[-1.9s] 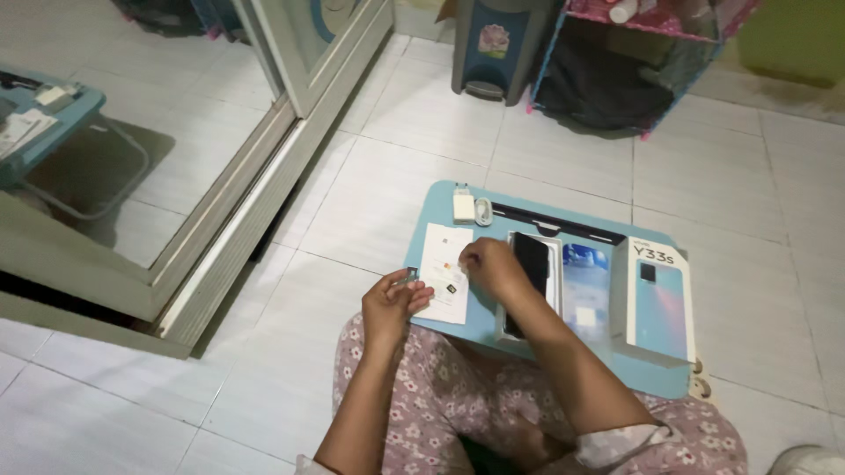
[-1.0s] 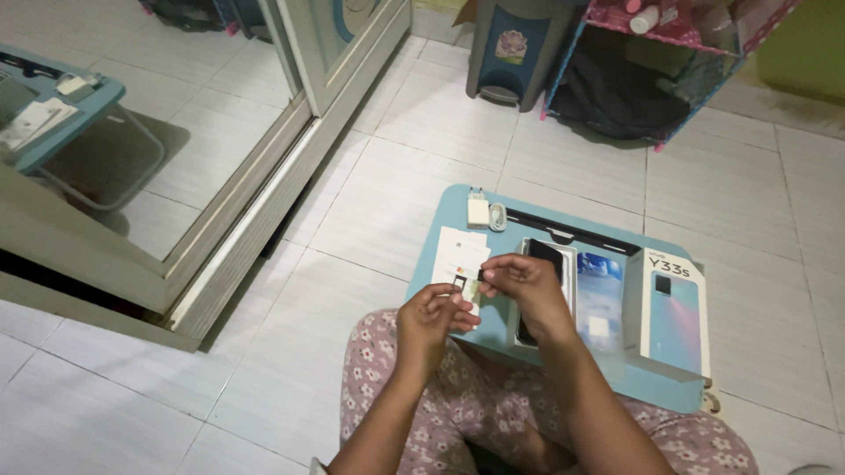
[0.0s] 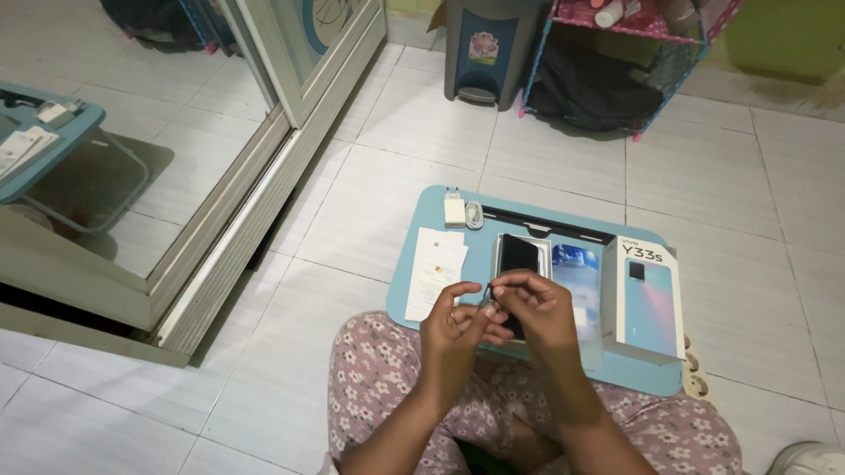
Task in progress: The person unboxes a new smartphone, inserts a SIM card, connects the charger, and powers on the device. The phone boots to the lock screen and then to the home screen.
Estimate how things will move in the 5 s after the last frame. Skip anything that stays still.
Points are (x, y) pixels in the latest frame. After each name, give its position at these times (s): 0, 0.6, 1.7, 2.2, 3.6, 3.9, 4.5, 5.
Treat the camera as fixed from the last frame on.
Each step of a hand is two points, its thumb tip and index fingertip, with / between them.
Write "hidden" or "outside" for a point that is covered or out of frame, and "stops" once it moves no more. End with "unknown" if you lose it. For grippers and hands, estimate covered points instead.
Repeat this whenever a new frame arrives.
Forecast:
black smartphone: (518, 269) (518, 269) (518, 269) (518, 269) (518, 269) (518, 269) (518, 269) (527, 291)
SIM tray: (486, 296) (490, 298) (478, 301) (497, 289) (502, 301) (500, 301) (503, 302) (573, 278)
black memory card: (491, 289) (491, 292) (478, 293) (499, 283) (502, 296) (500, 296) (503, 297) (575, 274)
orange SIM card: (438, 269) (438, 269) (438, 269) hidden (500, 311) (498, 310) (501, 310) (571, 284)
left hand: (489, 307)/(482, 287) (492, 314)/(474, 281) (433, 292)/(446, 296) (437, 272)/(440, 263) (498, 312)/(489, 297) (493, 312)/(489, 295) (474, 303)/(481, 299) (521, 291)/(497, 271)
right hand: (500, 291)/(496, 283) (499, 292)/(507, 277) (487, 282)/(482, 280) (508, 274)/(502, 276) (511, 290)/(506, 287) (509, 291)/(504, 288) (512, 290)/(508, 287) (584, 269)/(581, 266)

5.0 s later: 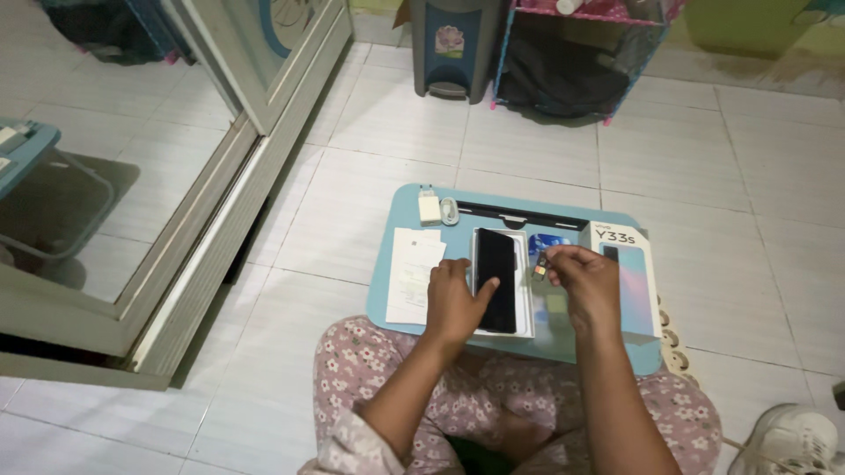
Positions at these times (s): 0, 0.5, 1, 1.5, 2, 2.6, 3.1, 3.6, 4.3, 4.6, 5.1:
black smartphone: (495, 281) (502, 273) (530, 290) (517, 327) (516, 334) (509, 339) (503, 339) (498, 340) (497, 330) (502, 335) (475, 309)
SIM tray: (541, 264) (538, 267) (588, 247) (534, 255) (526, 260) (515, 264) (509, 268) hidden hidden hidden hidden
black memory card: (543, 260) (540, 262) (590, 239) (535, 247) (527, 253) (515, 260) hidden hidden hidden hidden hidden
orange SIM card: (540, 270) (536, 272) (586, 252) (532, 260) (524, 266) (512, 272) hidden hidden hidden hidden hidden
left hand: (492, 281)/(468, 263) (499, 262)/(483, 254) (508, 281)/(504, 262) (498, 318)/(497, 302) (499, 319)/(502, 306) (495, 317)/(497, 307) (491, 315)/(492, 307) (487, 315)/(488, 306) (483, 309)/(482, 296) (488, 312)/(487, 301) (449, 296)/(456, 286)
right hand: (551, 254)/(548, 252) (550, 256)/(545, 255) (603, 231)/(599, 230) (545, 238)/(543, 235) (534, 244)/(534, 239) (523, 254)/(523, 249) (527, 254)/(512, 265) (527, 261)/(505, 271) (541, 274)/(508, 261) (539, 267)/(506, 269) (513, 310)/(484, 296)

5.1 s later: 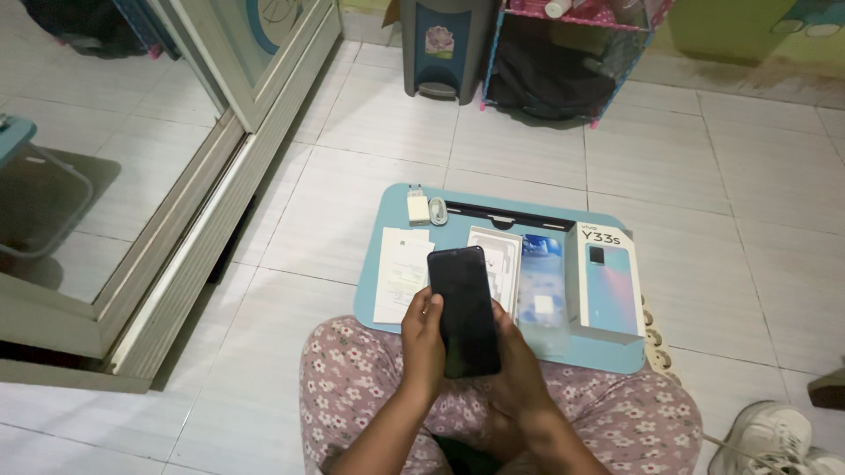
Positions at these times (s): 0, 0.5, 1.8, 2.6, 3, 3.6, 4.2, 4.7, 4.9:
black smartphone: (463, 311) (495, 305) (490, 294) (471, 305) (476, 302) (451, 296) (376, 280) (364, 282) (352, 283)
translucent plastic sleeve: (543, 296) (543, 296) (543, 296) (543, 296) (543, 296) (543, 296) (543, 296) (541, 287) (549, 279)
left hand: (438, 298)/(445, 288) (462, 303)/(460, 278) (440, 297)/(449, 295) (463, 306)/(466, 294) (468, 304)/(473, 293) (442, 292)/(448, 280) (359, 278)/(370, 258) (345, 279)/(357, 261) (334, 281)/(346, 263)
right hand: (501, 312)/(473, 297) (492, 337)/(479, 306) (512, 296)/(486, 283) (504, 301)/(472, 296) (508, 299)/(475, 294) (519, 300)/(486, 294) (538, 358)/(529, 301) (544, 336)/(542, 327) (563, 308)/(565, 302)

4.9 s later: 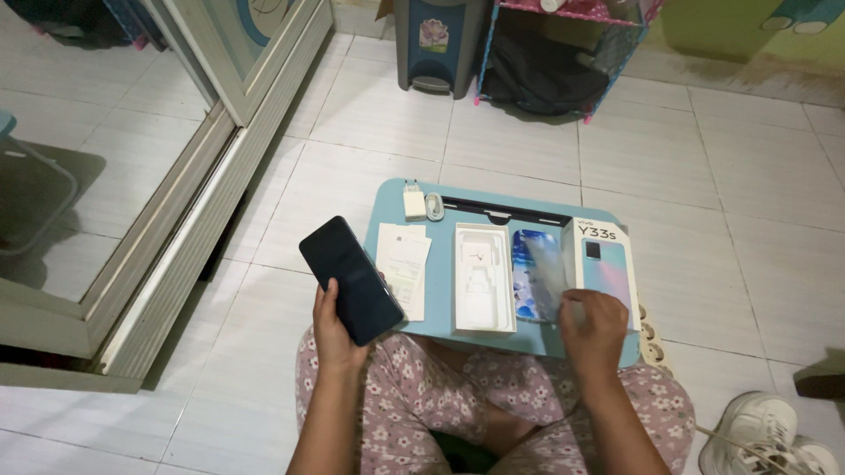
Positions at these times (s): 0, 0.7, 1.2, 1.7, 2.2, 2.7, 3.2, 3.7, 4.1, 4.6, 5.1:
black smartphone: (351, 280) (338, 305) (347, 301) (376, 285) (481, 279) (471, 275) (473, 282) (472, 286) stops
translucent plastic sleeve: (549, 276) (525, 260) (529, 268) stops
printed white leaflet: (405, 274) (405, 274) (396, 278) (428, 247) (560, 250) (555, 283) (554, 297) (577, 298) stops
left hand: (332, 278)/(345, 260) (327, 306)/(329, 292) (332, 303)/(338, 287) (362, 284)/(364, 270) (469, 277)/(467, 254) (476, 288)/(489, 249) (484, 301)/(499, 265) (479, 301)/(497, 273) (473, 298)/(495, 271) stops
right hand: (562, 304)/(565, 299) (490, 290)/(485, 280) (390, 274)/(415, 226) (449, 229)/(456, 213) (581, 237)/(582, 223) (574, 261)/(570, 246) (572, 272)/(570, 257) (593, 273)/(587, 255) stops

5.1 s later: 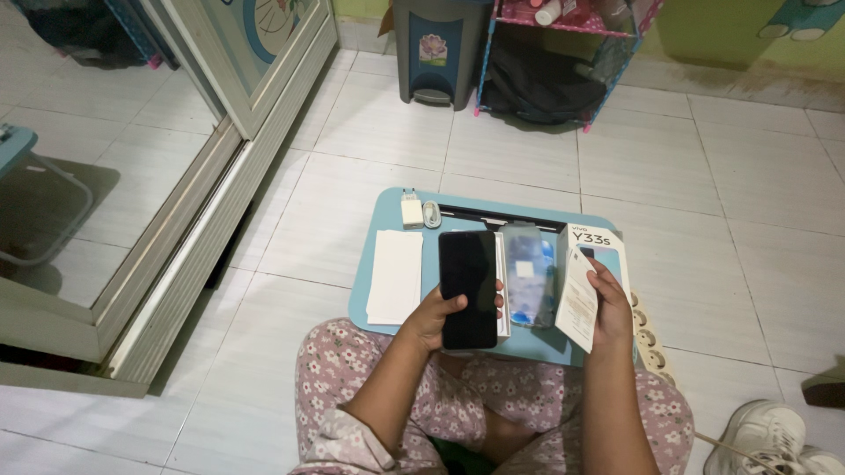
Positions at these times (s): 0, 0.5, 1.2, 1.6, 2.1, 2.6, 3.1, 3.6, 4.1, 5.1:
left hand: (465, 298)/(489, 273) (457, 296)/(491, 272) (455, 293)/(491, 272) (448, 291)/(490, 271) (446, 284)/(492, 272) (444, 282)/(495, 277) (443, 284)/(497, 280) (443, 279)/(499, 281) (469, 265)/(456, 250) (432, 266)/(418, 240)

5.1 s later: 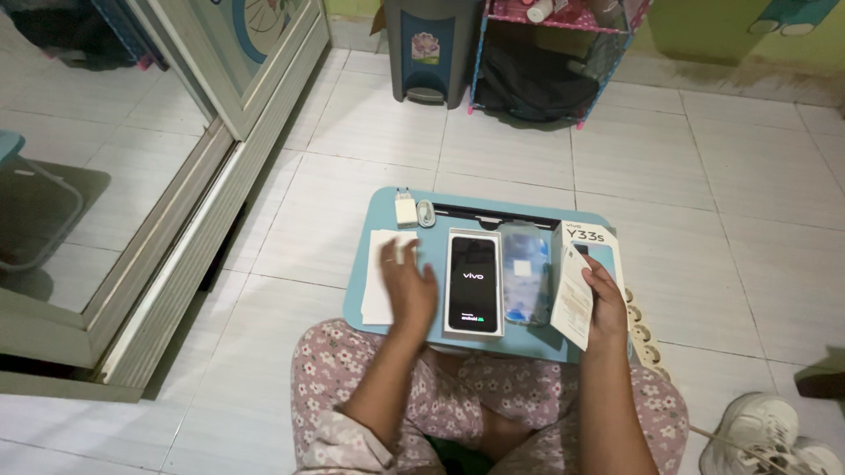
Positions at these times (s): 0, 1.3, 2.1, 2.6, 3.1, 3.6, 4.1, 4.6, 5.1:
printed white leaflet: (573, 297) (481, 276) (503, 265) (530, 223) (524, 249) (495, 256) (464, 259) hidden hidden
blank white cardboard insert: (383, 277) (450, 277) (488, 262) (513, 219) (510, 241) (481, 251) (451, 255) hidden hidden
white vivo envelope: hidden (391, 276) (393, 276) (414, 279) (423, 288) (429, 285) (429, 282) (409, 265) (398, 270)
left hand: (428, 265)/(414, 239) (433, 268)/(442, 264) (423, 299)/(377, 252) (422, 310)/(395, 265) (434, 314)/(408, 262) (437, 309)/(413, 264) (443, 311)/(408, 261) (427, 298)/(382, 243) (426, 290)/(384, 240)
right hand: (586, 272)/(577, 255) (496, 243)/(506, 225) (519, 243)/(543, 211) (540, 238)/(577, 209) (530, 266)/(575, 246) (492, 278)/(519, 257) (460, 285)/(475, 248) (515, 263)/(515, 244) (527, 321)/(527, 305)

